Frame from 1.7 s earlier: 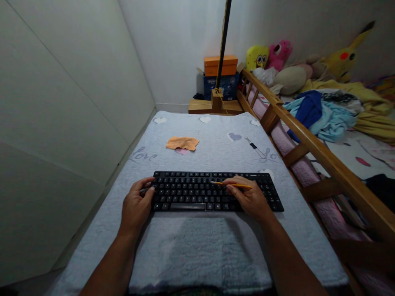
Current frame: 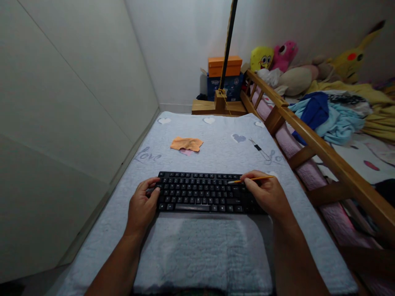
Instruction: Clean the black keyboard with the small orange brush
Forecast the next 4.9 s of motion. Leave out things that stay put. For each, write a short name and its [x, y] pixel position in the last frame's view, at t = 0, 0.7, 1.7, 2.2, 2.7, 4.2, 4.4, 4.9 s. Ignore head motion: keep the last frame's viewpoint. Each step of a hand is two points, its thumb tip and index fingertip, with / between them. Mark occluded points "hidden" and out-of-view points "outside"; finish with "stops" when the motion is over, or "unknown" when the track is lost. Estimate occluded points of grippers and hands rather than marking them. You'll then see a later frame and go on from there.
small orange brush: [249, 179] [253, 177] [259, 195] [260, 198] [240, 189] [217, 171] [209, 169] [171, 165]
left hand: [159, 187]/[159, 180] [159, 187]/[159, 180] [160, 187]/[159, 180] [158, 187]/[158, 179] [214, 197]/[221, 185] [220, 173]/[222, 173] [211, 172]/[213, 174] [174, 168]/[174, 170]
right hand: [245, 179]/[239, 183] [249, 175]/[244, 180] [255, 192]/[254, 202] [254, 195]/[254, 204] [240, 190]/[234, 193] [280, 173]/[278, 171] stops

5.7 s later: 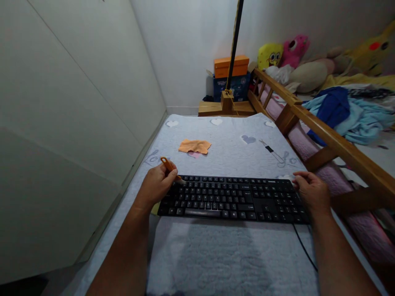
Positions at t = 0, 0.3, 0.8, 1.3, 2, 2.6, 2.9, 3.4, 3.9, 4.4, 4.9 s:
small orange brush: [173, 171] [155, 165] [157, 165] [156, 166] [157, 170] [159, 170] [157, 166] [148, 166] [152, 167] [144, 183] [146, 181]
left hand: [177, 170]/[177, 175] [161, 166]/[161, 171] [161, 167]/[161, 172] [160, 168]/[161, 170] [160, 168]/[160, 171] [164, 168]/[164, 167] [162, 164]/[162, 164] [152, 164]/[153, 162] [158, 164]/[158, 166] [149, 180]/[149, 185] [151, 178]/[151, 184]

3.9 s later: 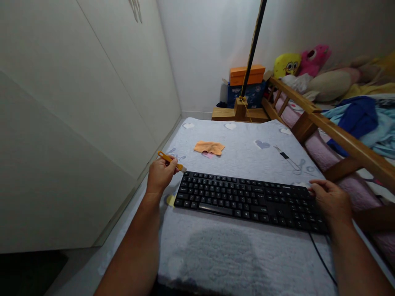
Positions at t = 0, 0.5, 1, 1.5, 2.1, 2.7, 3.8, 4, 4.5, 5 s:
small orange brush: [172, 161] [165, 175] [166, 173] [158, 170] [167, 177] [168, 179] [164, 180] [165, 178] [166, 181] [168, 182]
left hand: [178, 159]/[177, 161] [169, 173]/[168, 177] [171, 171]/[170, 176] [163, 167]/[164, 172] [170, 173]/[168, 180] [172, 175]/[168, 182] [170, 177]/[166, 183] [170, 175]/[166, 180] [172, 179]/[167, 182] [175, 181]/[170, 186]

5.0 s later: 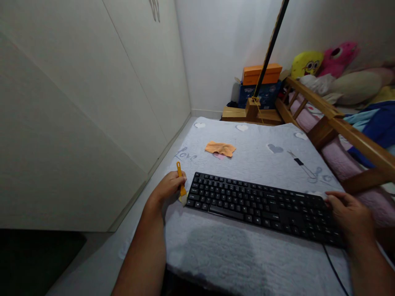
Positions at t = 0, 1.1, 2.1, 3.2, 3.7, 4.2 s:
small orange brush: [181, 181] [181, 180] [179, 182] [174, 174] [176, 180] [175, 174]
left hand: [188, 181]/[183, 185] [187, 179]/[183, 182] [185, 179]/[180, 183] [179, 171]/[178, 174] [180, 175]/[177, 180] [180, 171]/[179, 174]

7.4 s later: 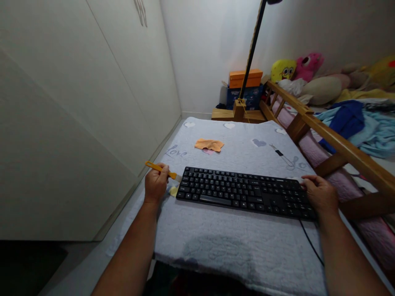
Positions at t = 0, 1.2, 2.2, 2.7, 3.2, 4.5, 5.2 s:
small orange brush: [163, 171] [166, 168] [167, 168] [167, 168] [170, 167] [167, 168] [163, 169]
left hand: [168, 166]/[168, 174] [171, 165]/[171, 167] [173, 165]/[173, 167] [173, 164]/[172, 167] [176, 164]/[175, 166] [172, 164]/[172, 169] [168, 162]/[170, 171]

